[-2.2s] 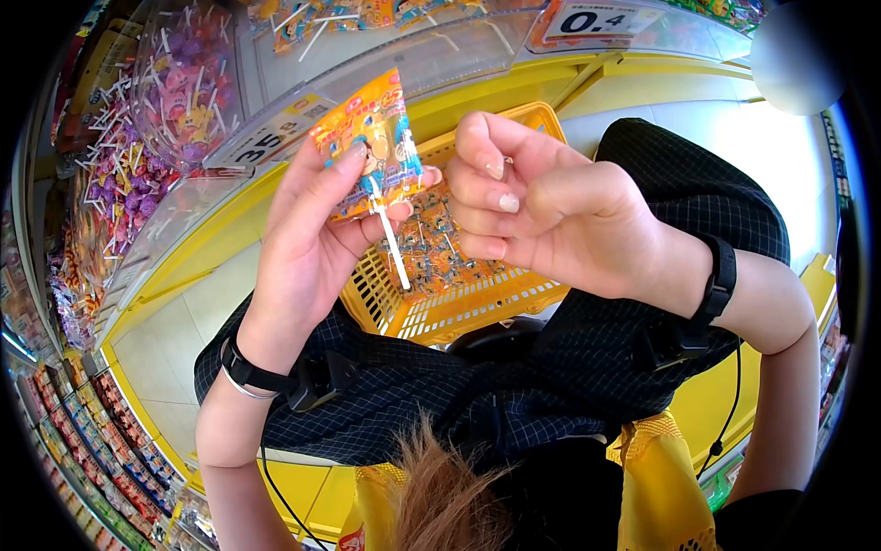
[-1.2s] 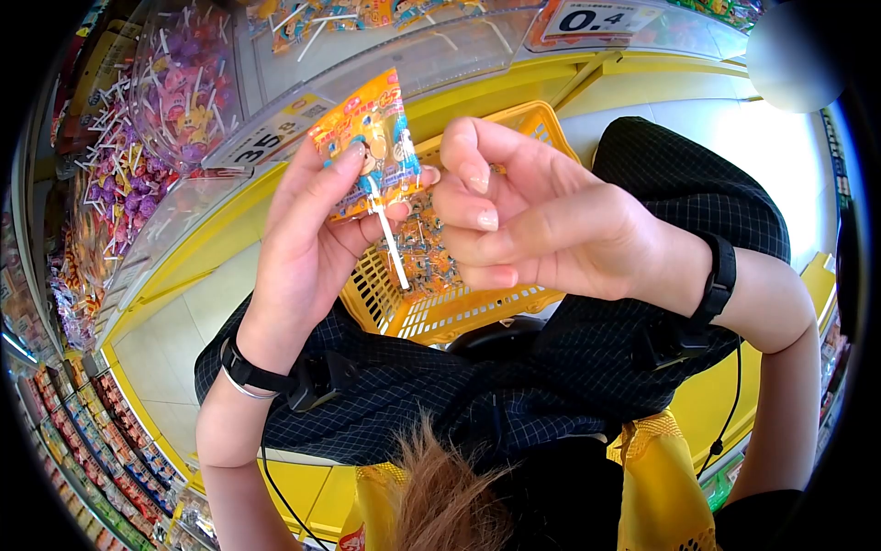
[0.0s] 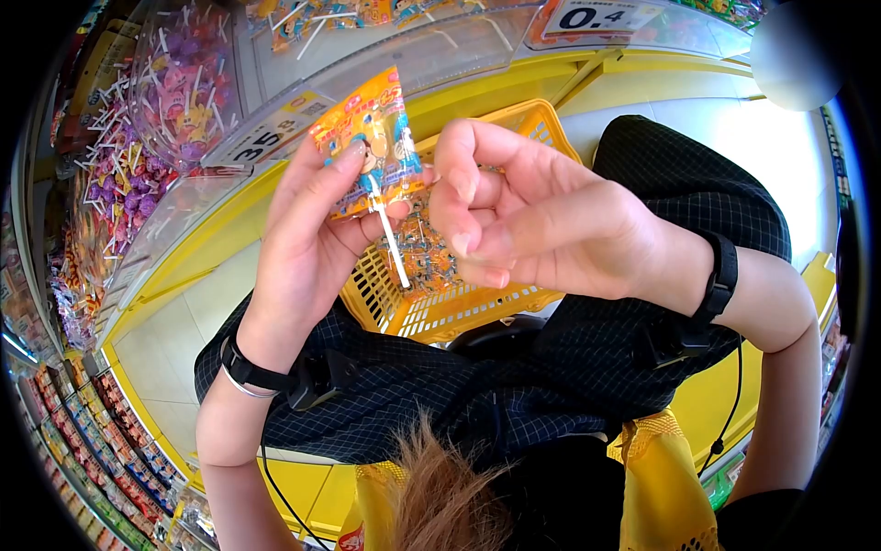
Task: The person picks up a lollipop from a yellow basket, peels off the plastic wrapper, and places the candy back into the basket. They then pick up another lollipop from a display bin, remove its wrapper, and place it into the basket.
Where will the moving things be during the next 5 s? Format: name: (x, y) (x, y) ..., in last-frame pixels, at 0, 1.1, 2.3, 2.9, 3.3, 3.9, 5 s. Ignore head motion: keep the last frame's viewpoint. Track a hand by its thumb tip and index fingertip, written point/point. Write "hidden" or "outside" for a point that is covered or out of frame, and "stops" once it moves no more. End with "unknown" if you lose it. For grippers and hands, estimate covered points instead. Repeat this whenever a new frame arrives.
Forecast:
lollipop in orange cartoon wrapper: (369, 150) (371, 151) (408, 180) (402, 190) (402, 192) (401, 182) (375, 166)
left hand: (342, 143)/(368, 108) (345, 141)/(374, 109) (414, 200)/(406, 135) (413, 214)/(400, 139) (414, 221)/(403, 143) (400, 201)/(409, 142) (370, 176)/(386, 132)
right hand: (488, 244)/(477, 180) (524, 234)/(509, 252) (431, 204)/(487, 264) (430, 219)/(480, 272) (436, 226)/(470, 272) (435, 204)/(469, 273) (476, 317)/(444, 206)

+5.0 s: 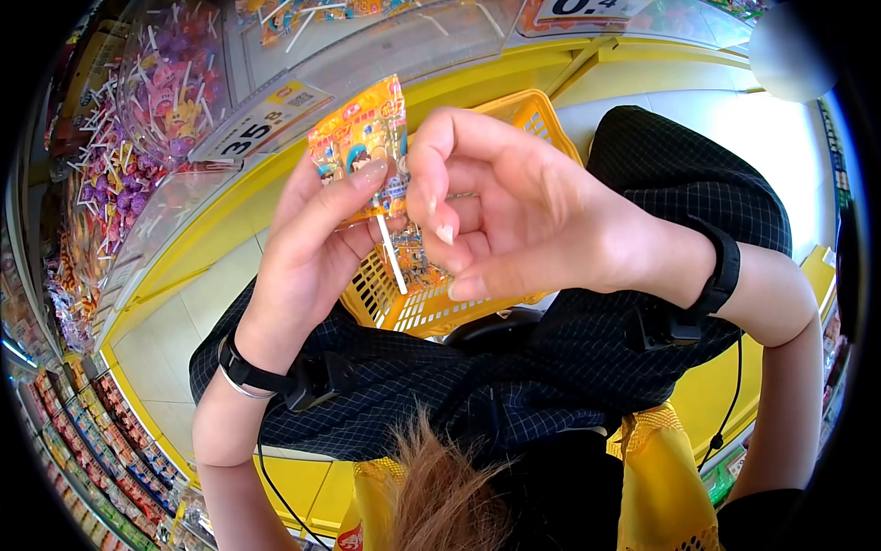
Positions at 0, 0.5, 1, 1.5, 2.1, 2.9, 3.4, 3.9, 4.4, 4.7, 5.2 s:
lollipop in orange cartoon wrapper: (363, 154) (364, 154) (363, 153) (357, 149) (446, 197) hidden hidden hidden hidden hidden hidden
left hand: (358, 164)/(375, 120) (359, 164)/(376, 120) (357, 163)/(374, 119) (356, 157)/(370, 118) (440, 210)/(449, 182) (424, 225)/(425, 222) (420, 211)/(418, 211) (416, 202)/(416, 204) (417, 187)/(420, 189) (405, 150)/(419, 152) (276, 19)/(282, 5)
right hand: (468, 308)/(433, 192) (464, 319)/(439, 190) (467, 313)/(445, 202) (465, 292)/(463, 191) (464, 185)/(444, 174) (479, 166)/(459, 149) (511, 149)/(489, 132) (477, 160)/(470, 147) (455, 163)/(442, 149) (481, 176)/(464, 176) (477, 300)/(493, 275)

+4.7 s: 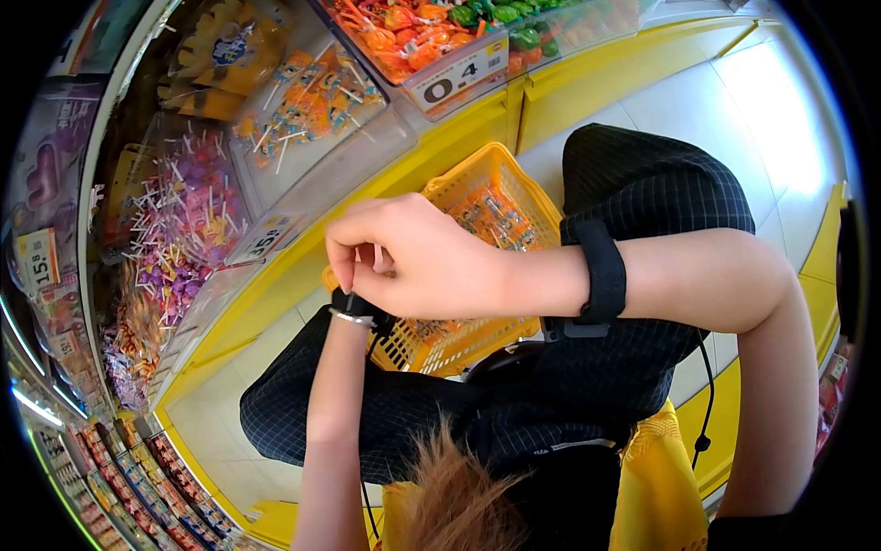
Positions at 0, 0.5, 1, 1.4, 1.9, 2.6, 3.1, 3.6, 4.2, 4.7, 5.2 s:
lollipop in orange cartoon wrapper: hidden hidden hidden (273, 131) (318, 151) (352, 267) (371, 269) (368, 268) (380, 271) (380, 267) (390, 268)
left hand: (379, 232)/(392, 230) (263, 158)/(264, 145) (290, 173)/(289, 161) (273, 162)/(273, 152) (274, 220)/(264, 215) (329, 257)/(330, 240) (352, 259)/(345, 258) (335, 250)/(341, 244) (378, 267)/(388, 266) (384, 265)/(380, 247) (404, 273)/(400, 258)
right hand: (369, 265)/(356, 268) (331, 330)/(347, 319) (334, 299)/(349, 298) (350, 269)/(358, 273) (335, 213)/(341, 182) (350, 279)/(343, 268) (369, 260)/(374, 250) (360, 254)/(358, 242) (363, 253)/(369, 242) (378, 262)/(370, 261) (393, 262)/(383, 260)

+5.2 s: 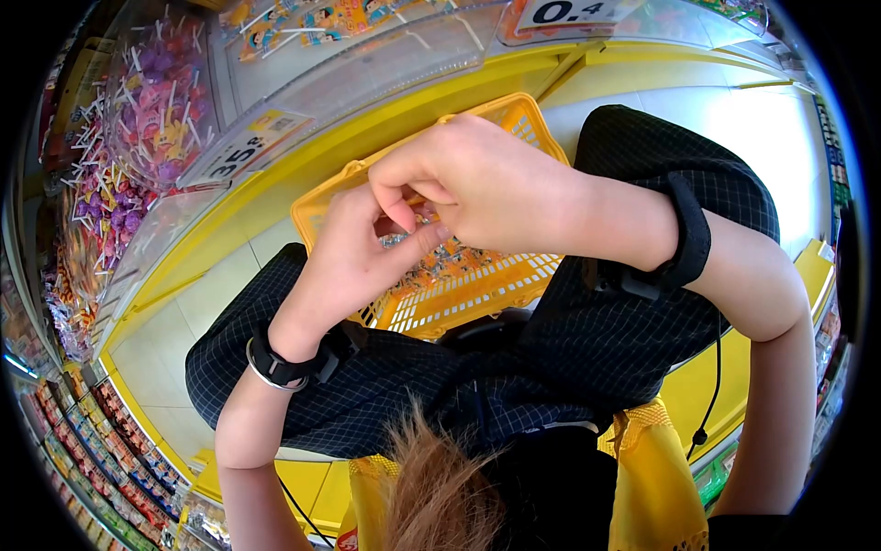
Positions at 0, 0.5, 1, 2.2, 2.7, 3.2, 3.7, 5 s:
lollipop in orange cartoon wrapper: (425, 214) (432, 234) (437, 222) (418, 182) (458, 186) (443, 205) hidden hidden
left hand: (443, 224)/(438, 201) (427, 229)/(424, 207) (407, 198)/(401, 191) (403, 183)/(403, 162) (462, 196)/(454, 163) (466, 222)/(460, 193) (480, 226)/(478, 206) (480, 241)/(477, 224)
right hand: (432, 206)/(425, 202) (435, 220)/(432, 217) (432, 193)/(424, 162) (427, 169)/(440, 154) (461, 174)/(463, 159) (500, 196)/(490, 166) (522, 179)/(504, 155) (500, 188)/(490, 156)

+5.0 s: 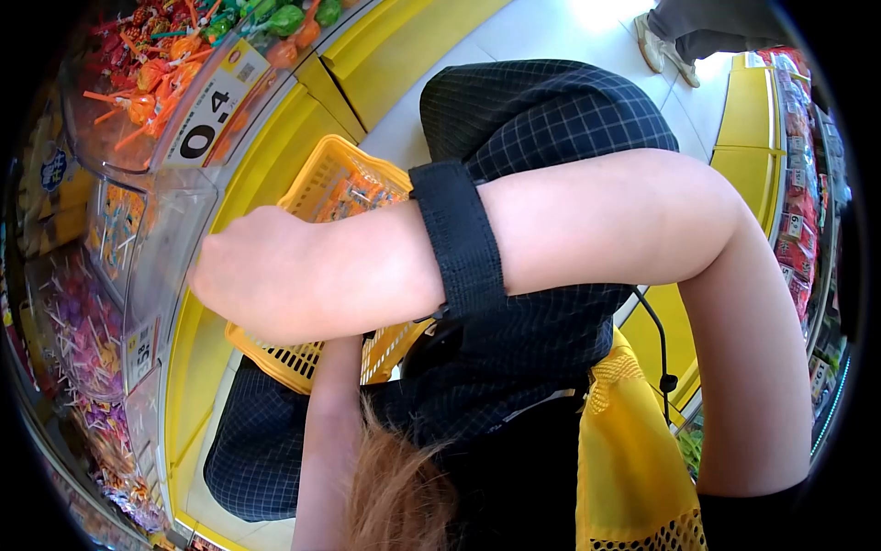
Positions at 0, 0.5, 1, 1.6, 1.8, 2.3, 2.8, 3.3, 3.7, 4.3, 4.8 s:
lollipop in orange cartoon wrapper: hidden hidden hidden hidden hidden (86, 286) (75, 348) (147, 384) (181, 376) (178, 361) (186, 350)
left hand: (381, 278)/(372, 263) (362, 251)/(351, 234) (225, 322)/(225, 310) (94, 295)/(90, 282) (118, 286)/(111, 267) (96, 287)/(92, 282) (90, 376)/(93, 369) (152, 400)/(133, 388) (181, 395)/(152, 360) (188, 376)/(168, 364) (192, 364)/(170, 353)
right hand: (263, 309)/(248, 285) (229, 298)/(212, 285) (147, 285)/(135, 280) (119, 284)/(93, 292) (117, 289)/(97, 296) (124, 290)/(104, 299) (120, 332)/(74, 345) (150, 384)/(141, 370) (164, 348)/(153, 340) (181, 368)/(177, 345) (185, 357)/(177, 330)

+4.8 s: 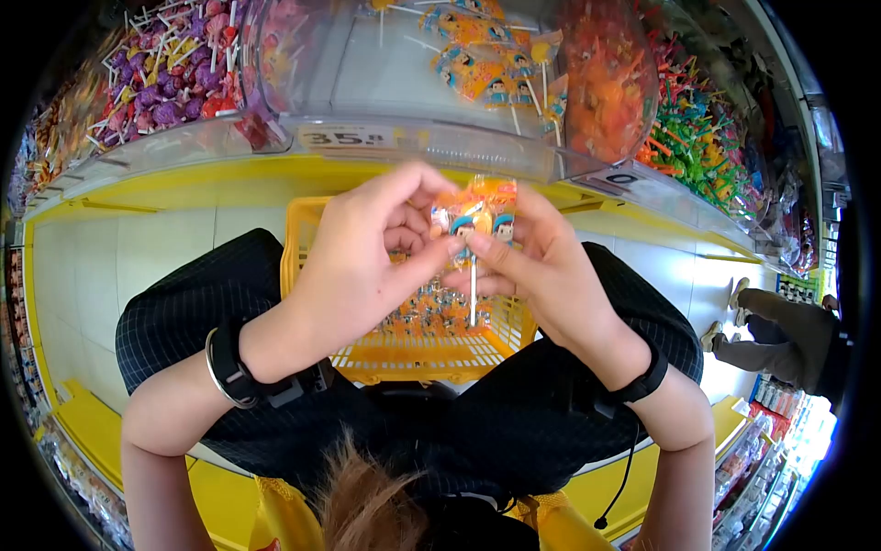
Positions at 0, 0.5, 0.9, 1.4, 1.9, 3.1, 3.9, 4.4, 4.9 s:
lollipop in orange cartoon wrapper: (475, 223) (488, 224) (490, 230) (503, 219) (502, 222) (487, 245) (487, 252) (483, 244) (490, 232)
left hand: (456, 235)/(451, 198) (459, 245)/(458, 216) (455, 229)/(464, 213) (477, 220)/(484, 202) (496, 239)/(494, 211) (484, 245)/(477, 237) (484, 246)/(481, 231) (470, 237)/(464, 226) (459, 241)/(446, 227)
right hand: (476, 228)/(467, 193) (483, 230)/(483, 207) (478, 231)/(466, 198) (498, 215)/(483, 192) (496, 234)/(482, 195) (490, 237)/(475, 222) (499, 224)/(492, 228) (493, 232)/(491, 223) (494, 231)/(494, 210)

